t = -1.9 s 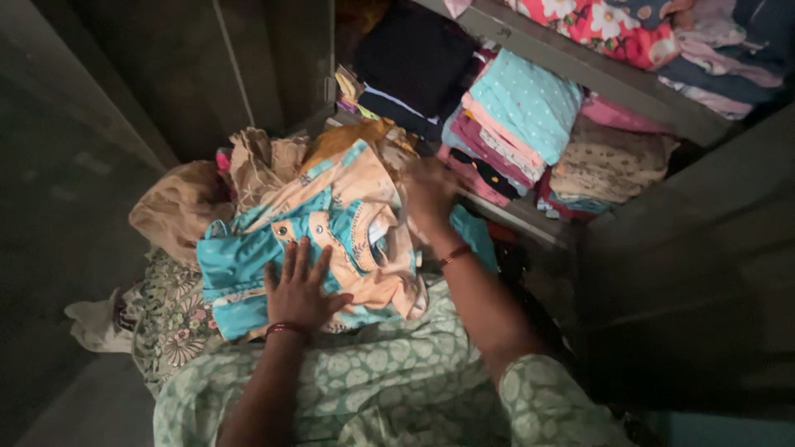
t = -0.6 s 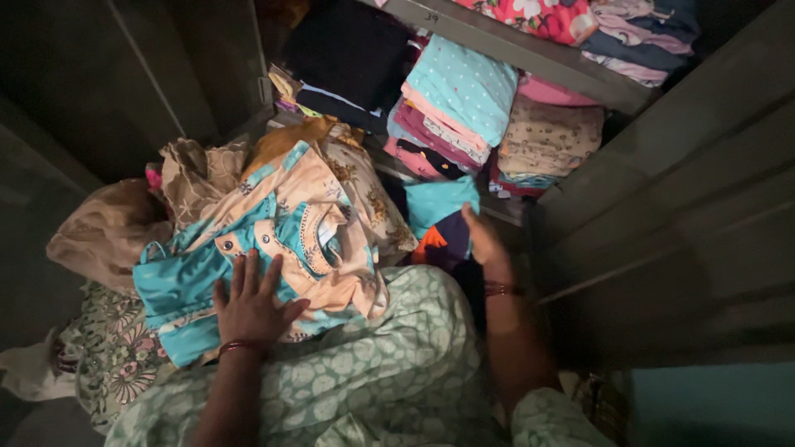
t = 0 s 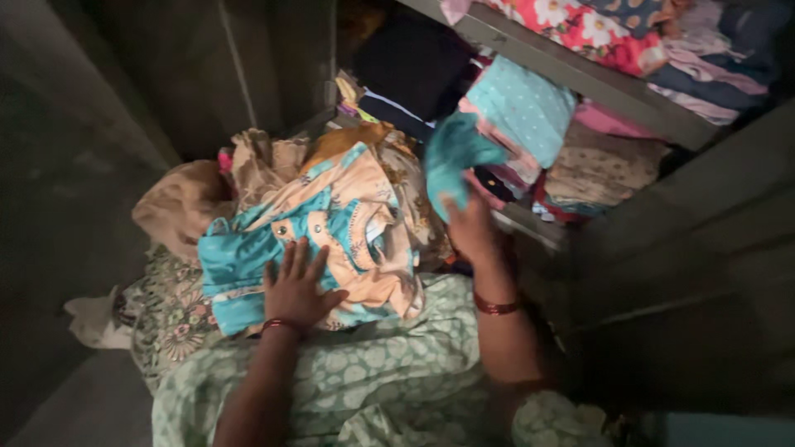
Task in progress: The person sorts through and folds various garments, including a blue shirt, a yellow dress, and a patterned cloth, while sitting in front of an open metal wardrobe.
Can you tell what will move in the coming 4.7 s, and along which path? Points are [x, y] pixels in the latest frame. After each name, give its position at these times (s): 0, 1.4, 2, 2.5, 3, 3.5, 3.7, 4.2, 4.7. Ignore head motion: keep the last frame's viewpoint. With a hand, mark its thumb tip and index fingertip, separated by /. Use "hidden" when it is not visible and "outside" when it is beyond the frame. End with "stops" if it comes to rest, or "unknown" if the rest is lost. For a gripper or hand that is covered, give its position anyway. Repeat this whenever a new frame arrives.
blue and peach floral shirt: [318, 248] [300, 259] [352, 237] [353, 241] [354, 238] [353, 261] [355, 264] [452, 231] [659, 120]
small folded turquoise garment: [457, 159] [344, 218] hidden hidden hidden hidden hidden hidden hidden
left hand: [346, 294]/[324, 247] [231, 270]/[214, 278] [368, 199]/[356, 198] [326, 235]/[300, 221] [292, 247]/[336, 242] [351, 225]/[379, 228] [354, 224]/[379, 227] [428, 209]/[407, 206] [436, 194]/[424, 175]
right hand: [444, 193]/[445, 186] [315, 279]/[305, 240] [389, 193]/[375, 187] [377, 210]/[374, 197] [379, 209]/[378, 211] [388, 216]/[394, 217] [407, 245]/[415, 236] [463, 281]/[439, 265] [659, 149]/[647, 134]

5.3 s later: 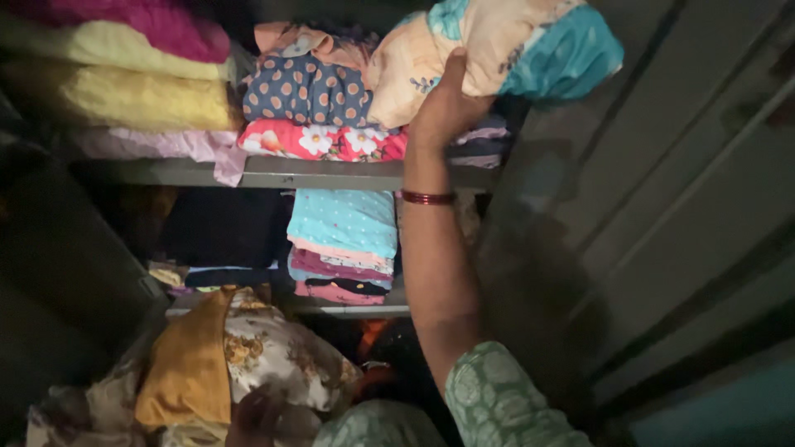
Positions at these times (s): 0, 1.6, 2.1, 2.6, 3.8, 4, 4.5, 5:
blue and peach floral shirt: [491, 52] [459, 73] [424, 104] stops
mustard yellow and white floral dress: [242, 358] [242, 358] [242, 358] [242, 358] [199, 377] [191, 406] outside outside
small folded bright yellow garment: hidden hidden hidden hidden hidden hidden [222, 396] [202, 404]
right hand: [459, 54]/[487, 50] [455, 87]/[438, 82] [408, 137]/[412, 100] [255, 300]/[249, 271] [239, 378]/[247, 356] outside outside outside/[196, 426]

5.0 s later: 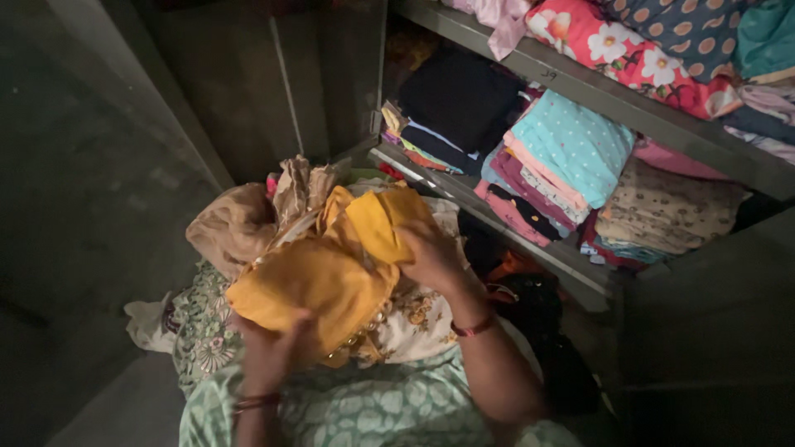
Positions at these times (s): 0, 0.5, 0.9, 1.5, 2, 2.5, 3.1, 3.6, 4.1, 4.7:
mustard yellow and white floral dress: [335, 292] [326, 288] [318, 285] [315, 294] [318, 286] [319, 283] [298, 288] [310, 290] [265, 291] [338, 306]
small folded bright yellow garment: [391, 221] [404, 221] [437, 198] [358, 237] [426, 216] [501, 310] stops
left hand: [288, 312]/[241, 292] [217, 290]/[174, 279] [291, 308]/[272, 268] [208, 305]/[217, 281] [207, 298]/[213, 287] [247, 290]/[228, 281] [90, 338]/[121, 302] [177, 314]/[160, 301] [94, 329]/[109, 319] [196, 303]/[210, 293]
right hand: [402, 264]/[393, 231] [422, 240]/[422, 217] [456, 203]/[456, 190] [375, 287]/[355, 249] [448, 217]/[456, 199] [389, 258]/[389, 233] [379, 270]/[376, 242] [374, 307]/[360, 253] [420, 224]/[409, 216] [406, 269]/[401, 253]

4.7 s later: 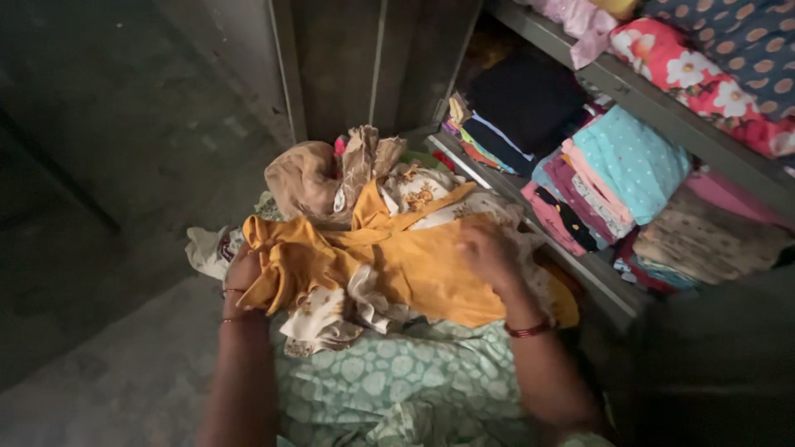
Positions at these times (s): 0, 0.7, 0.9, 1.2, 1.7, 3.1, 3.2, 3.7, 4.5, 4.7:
mustard yellow and white floral dress: [391, 267] [373, 249] [366, 247] [374, 254] [370, 251] [382, 261] [381, 230] [400, 176] [372, 270] [373, 288]
left hand: [269, 236]/[282, 229] [262, 252]/[277, 242] [258, 253]/[276, 244] [256, 254]/[256, 246] [235, 249]/[249, 243] [163, 277]/[164, 267] [162, 259]/[163, 250] [168, 274]/[165, 276] [165, 324]/[158, 321] [175, 315]/[160, 306]
right hand: [461, 247]/[459, 231] [393, 164]/[377, 154] [392, 217]/[393, 196] [391, 256]/[392, 226] [381, 254]/[379, 246] [535, 238]/[536, 222] [576, 182]/[578, 163] [701, 221]/[710, 205] [539, 288]/[533, 277] [547, 317]/[540, 296]

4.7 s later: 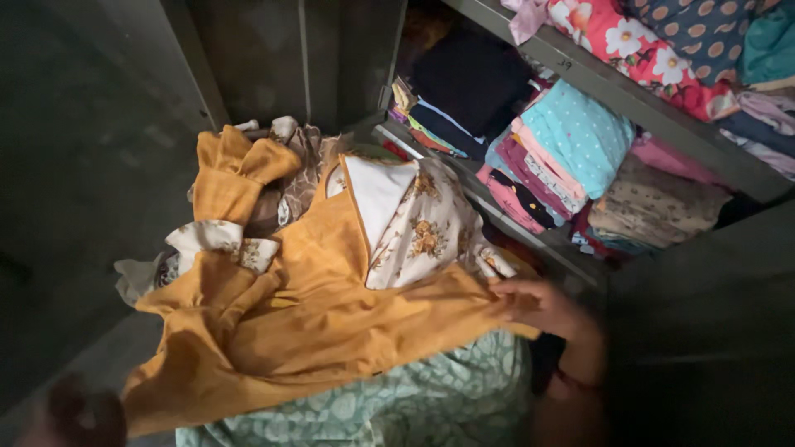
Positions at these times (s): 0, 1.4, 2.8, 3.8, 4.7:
mustard yellow and white floral dress: [329, 298] [340, 279] [353, 283] [362, 295] [348, 269]
left hand: [101, 364]/[81, 356] [337, 258]/[313, 224] [364, 284]/[364, 259] [388, 297]/[392, 267] [307, 237]/[295, 218]
right hand: [504, 304]/[496, 283] [440, 199]/[452, 190] [471, 173]/[472, 164] [512, 186]/[511, 180] [422, 185]/[425, 178]

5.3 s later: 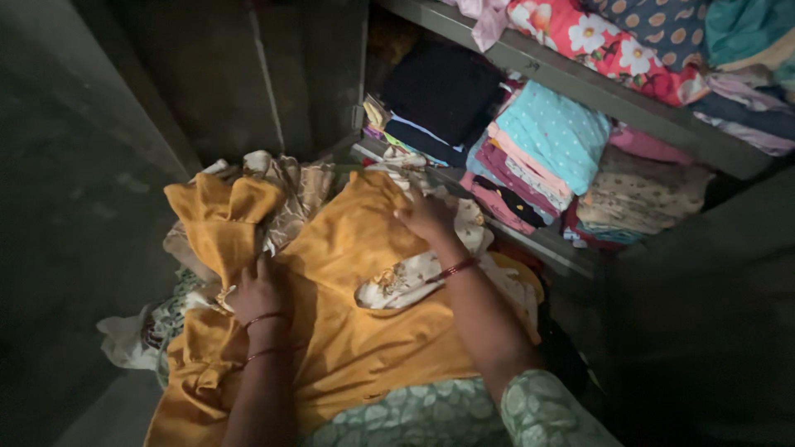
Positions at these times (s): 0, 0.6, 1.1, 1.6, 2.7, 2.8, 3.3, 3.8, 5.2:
mustard yellow and white floral dress: [335, 298] [328, 288] [323, 296] [325, 298] [333, 311] [327, 325] [327, 325] [329, 324] [325, 306]
left hand: [280, 270]/[265, 254] [363, 318]/[356, 295] [396, 346]/[387, 297] [394, 344]/[388, 298] [290, 358]/[278, 326] [289, 406]/[272, 362] [241, 435]/[221, 413] [172, 385]/[156, 376] [212, 309]/[205, 293]
right hand: [403, 214]/[409, 197] [461, 287]/[464, 280] [484, 280]/[490, 285] [479, 270]/[483, 270] [446, 338]/[441, 317] [429, 374]/[424, 345] [424, 405]/[411, 351] [426, 403]/[416, 350] [448, 353]/[444, 323]

